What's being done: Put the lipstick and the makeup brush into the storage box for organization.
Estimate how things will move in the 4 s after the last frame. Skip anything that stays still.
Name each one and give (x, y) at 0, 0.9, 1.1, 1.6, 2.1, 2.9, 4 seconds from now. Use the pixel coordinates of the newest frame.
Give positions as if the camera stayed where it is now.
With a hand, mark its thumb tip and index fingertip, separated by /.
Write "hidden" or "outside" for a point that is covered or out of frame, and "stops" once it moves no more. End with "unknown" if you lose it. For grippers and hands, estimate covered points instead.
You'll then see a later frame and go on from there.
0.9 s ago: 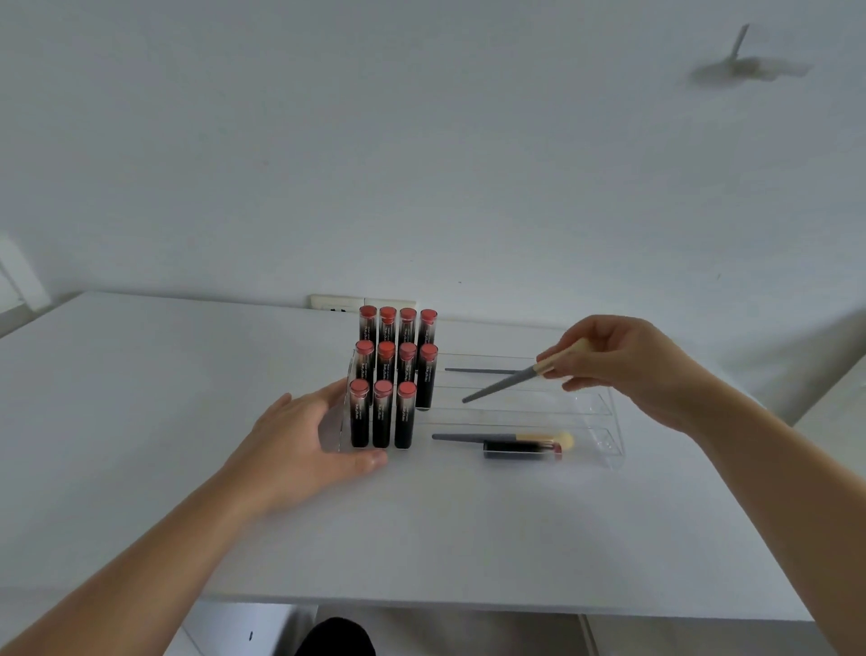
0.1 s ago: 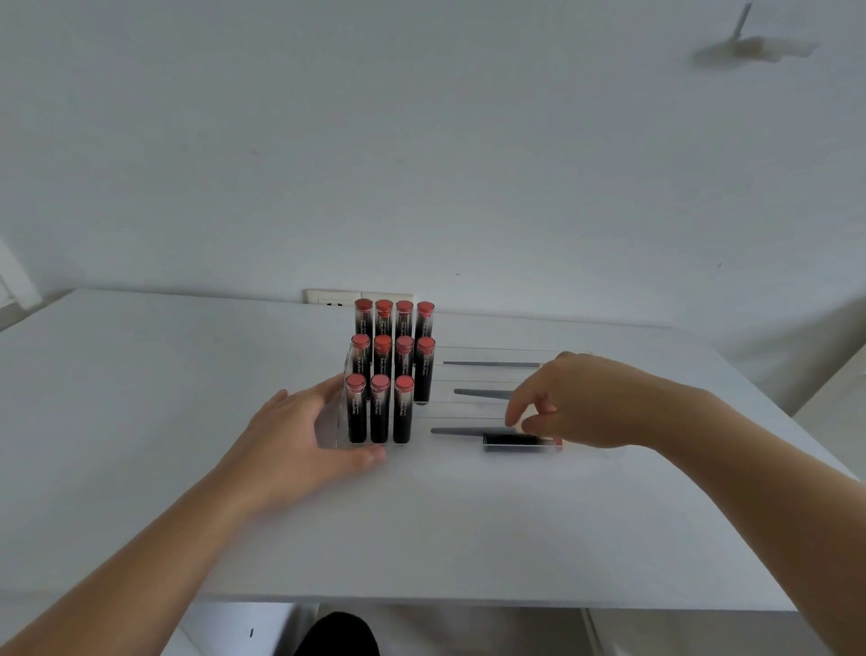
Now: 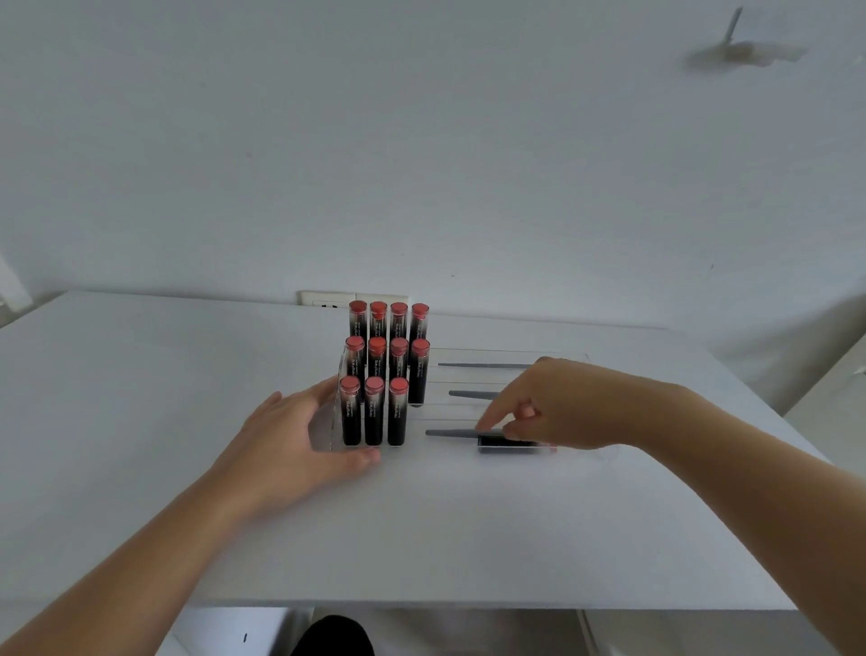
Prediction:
black lipstick with pink top: (517, 444) (547, 442) (554, 442) (577, 412) (621, 428) (505, 386) (495, 410)
right hand: (496, 423)/(470, 428) (525, 424)/(501, 438) (536, 423)/(513, 433) (571, 410)/(543, 407) (650, 413)/(643, 419) (494, 384)/(486, 391) (464, 406)/(463, 357)

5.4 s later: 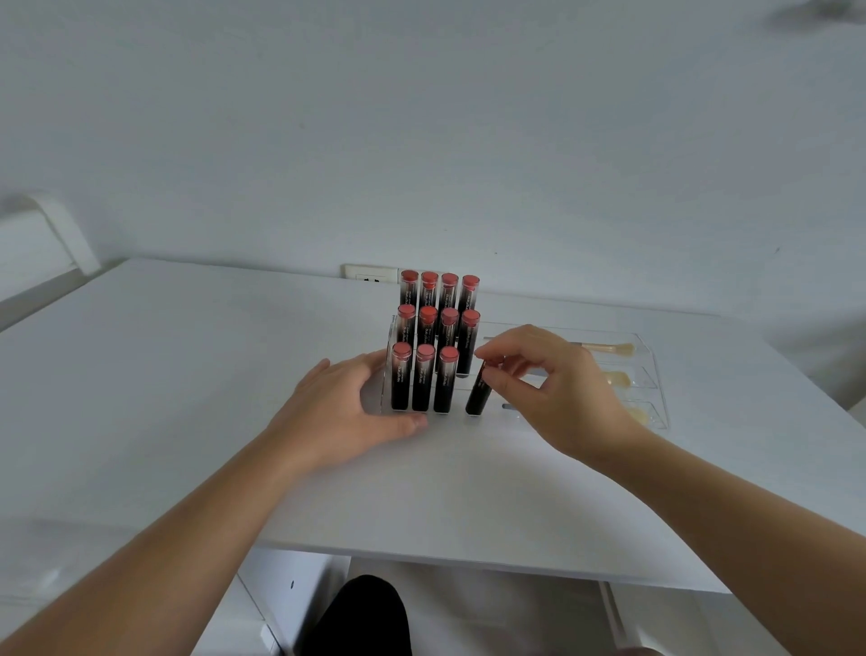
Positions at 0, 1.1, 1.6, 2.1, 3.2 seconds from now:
right hand: (489, 370)/(478, 359) (477, 376)/(464, 326) (469, 383)/(465, 322) (470, 382)/(463, 318) (468, 384)/(457, 317)

